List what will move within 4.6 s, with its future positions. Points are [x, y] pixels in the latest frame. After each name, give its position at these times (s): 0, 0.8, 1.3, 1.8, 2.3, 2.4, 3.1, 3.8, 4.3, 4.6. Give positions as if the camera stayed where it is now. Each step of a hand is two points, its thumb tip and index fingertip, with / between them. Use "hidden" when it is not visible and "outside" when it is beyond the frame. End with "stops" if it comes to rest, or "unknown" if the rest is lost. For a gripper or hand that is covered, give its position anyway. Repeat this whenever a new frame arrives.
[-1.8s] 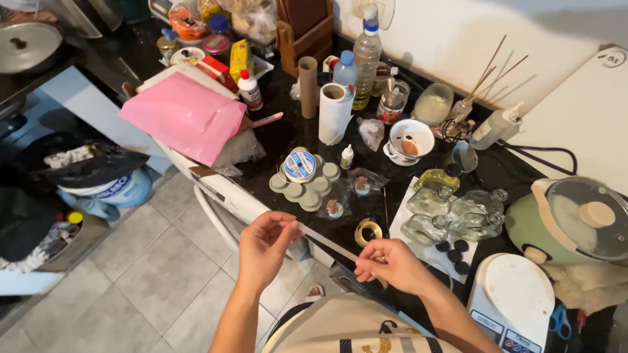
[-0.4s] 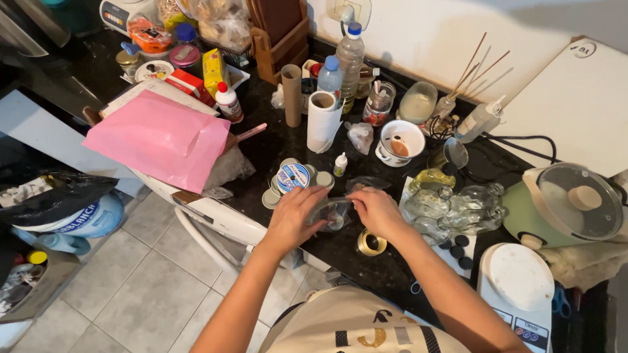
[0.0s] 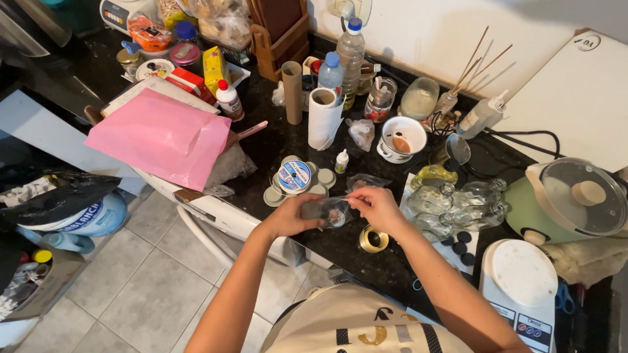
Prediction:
thin gold ribbon strip: [336, 198] [333, 201] [334, 206] [334, 207] [338, 202] [338, 201] [339, 211] [342, 214] [336, 219] [337, 218]
left hand: [322, 223]/[322, 198] [317, 207]/[313, 209] [323, 213]/[319, 223] [328, 214]/[320, 219] [328, 208]/[321, 217] [325, 208]/[321, 216] [334, 211]/[335, 215] [343, 215]/[344, 219] [347, 221]/[347, 220] [347, 221]/[346, 222]
right hand: [350, 201]/[348, 197] [350, 196]/[352, 198] [352, 200]/[352, 200] [345, 212]/[351, 204] [351, 202]/[356, 205] [352, 202]/[355, 205] [348, 207]/[349, 209] [354, 213]/[345, 209] [332, 213]/[330, 213] [327, 203]/[335, 205]

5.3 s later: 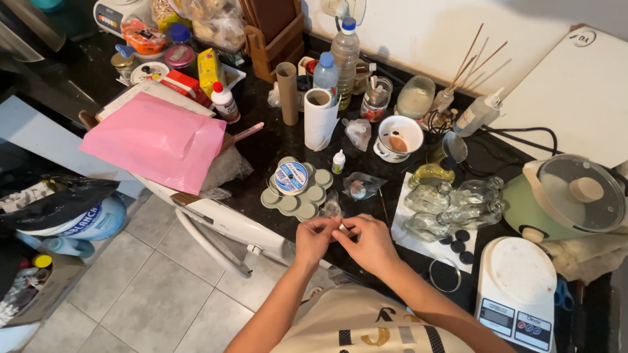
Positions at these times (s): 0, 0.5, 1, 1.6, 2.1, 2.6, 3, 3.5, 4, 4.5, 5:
thin gold ribbon strip: [341, 227] [338, 223] [337, 228] [340, 220] [338, 224] [337, 224] [331, 221] [332, 222] [334, 221] [334, 222] [335, 215]
left hand: [342, 217]/[342, 220] [342, 230]/[341, 225] [338, 233]/[333, 228] [336, 227]/[343, 222] [333, 225]/[339, 219] [336, 228]/[332, 228] [330, 227]/[327, 226] [330, 224]/[326, 227] [330, 228]/[332, 220] [327, 227]/[327, 225] [336, 217]/[328, 214]
right hand: [334, 235]/[342, 225] [343, 229]/[343, 221] [341, 238]/[336, 230] [343, 227]/[342, 225] [341, 230]/[341, 225] [338, 224]/[338, 227] [336, 223]/[335, 223] [338, 224]/[335, 221] stops

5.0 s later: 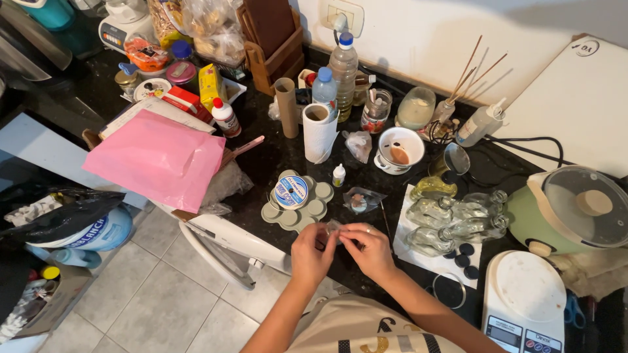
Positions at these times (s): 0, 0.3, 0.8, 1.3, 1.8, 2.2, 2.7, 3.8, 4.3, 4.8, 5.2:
thin gold ribbon strip: [334, 230] [337, 228] hidden hidden hidden [342, 231] [337, 227] stops
left hand: [335, 233]/[327, 230] [332, 227]/[332, 229] [334, 230]/[332, 224] [333, 228]/[333, 226] [335, 232]/[333, 227] [333, 227]/[333, 226] [334, 228]/[335, 226] [326, 223]/[329, 221] [321, 222]/[323, 226] [318, 228]/[323, 227] [320, 234]/[322, 225]
right hand: [340, 237]/[339, 234] [343, 233]/[347, 231] [336, 222]/[338, 223] [331, 220]/[333, 218] [330, 222]/[334, 221] [353, 235]/[356, 234] [347, 233]/[342, 230] [351, 230]/[359, 232] [362, 222]/[360, 219] [369, 221]/[368, 217] [372, 224]/[371, 219]

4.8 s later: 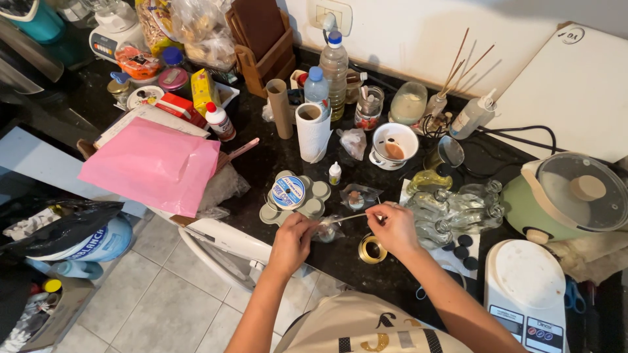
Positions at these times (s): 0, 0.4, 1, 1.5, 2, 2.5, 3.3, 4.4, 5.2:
thin gold ribbon strip: [341, 219] [338, 222] [322, 228] [327, 226] [331, 224] [330, 228] [337, 221] [336, 243] [333, 243]
left hand: [316, 227]/[320, 225] [318, 232]/[319, 224] [326, 236]/[317, 227] [330, 238]/[330, 242] [322, 233]/[323, 234] [320, 231]/[322, 232] [333, 221]/[331, 230] [333, 244]/[335, 247] [335, 257]/[338, 252]
right hand: [366, 217]/[365, 214] [369, 220]/[368, 216] [327, 223]/[329, 223] [316, 219]/[330, 218] [338, 229]/[335, 213] [339, 227]/[344, 229] [338, 222]/[349, 222] [339, 247]/[340, 248] [337, 248]/[332, 243]

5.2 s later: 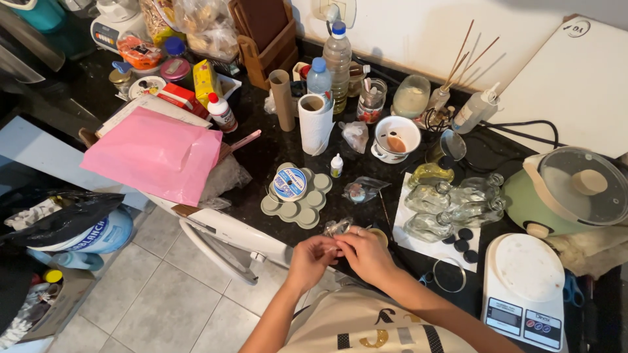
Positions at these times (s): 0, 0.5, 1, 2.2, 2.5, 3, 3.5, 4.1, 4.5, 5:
thin gold ribbon strip: [335, 236] [339, 241] [346, 235] [345, 235] [341, 233] [338, 233] [357, 227] [355, 222] [349, 219] [345, 221]
small clear bag with figurine: [338, 228] [340, 232] [346, 230] [346, 233] [346, 233] [345, 232] [351, 230] [347, 237] [346, 243] [344, 238]
left hand: [337, 250]/[340, 245] [337, 247]/[338, 244] [342, 238]/[340, 242] [334, 242]/[332, 244] [314, 245]/[313, 247] [305, 246]/[304, 249] [352, 236]/[342, 206] [337, 219]/[338, 210] [339, 223]/[339, 212] [339, 213]/[338, 213]
right hand: [339, 241]/[334, 236] [342, 241]/[340, 239] [347, 241]/[346, 237] [350, 237]/[349, 234] [357, 227]/[358, 227] [361, 223]/[363, 224] [355, 224]/[357, 225] [356, 221]/[356, 215] [344, 217]/[345, 204] [344, 215]/[347, 213]

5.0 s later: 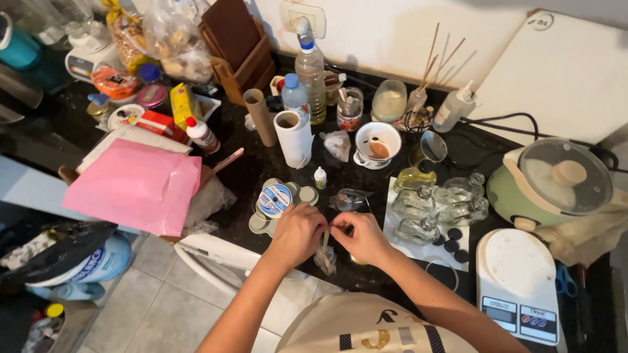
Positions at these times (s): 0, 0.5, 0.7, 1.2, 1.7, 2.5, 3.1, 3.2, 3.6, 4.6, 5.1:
thin gold ribbon strip: [325, 241] [334, 233] [333, 230] [325, 237] [336, 234] [334, 240] [334, 243] [332, 244] [324, 244] [321, 239] [321, 239]
small clear bag with figurine: [325, 259] [327, 250] [328, 245] [326, 246] [332, 250] [332, 254] [329, 255] [329, 257] [326, 253] [317, 245] [317, 245]
left hand: [324, 228]/[323, 228] [314, 247]/[313, 254] [313, 240]/[314, 246] [318, 244]/[326, 230] [336, 272]/[324, 256] [331, 221]/[329, 225] [307, 243]/[304, 238] [302, 235]/[295, 212] [338, 277]/[332, 269] [300, 232]/[304, 223] [291, 280]/[292, 280]
right hand: [330, 229]/[332, 227] [345, 221]/[345, 226] [342, 221]/[342, 224] [325, 265]/[335, 264] [343, 222]/[344, 219] [338, 222]/[335, 223] [363, 224]/[361, 228] [357, 221]/[362, 208] [334, 248]/[326, 246] [444, 230]/[445, 230] [523, 211]/[523, 214]

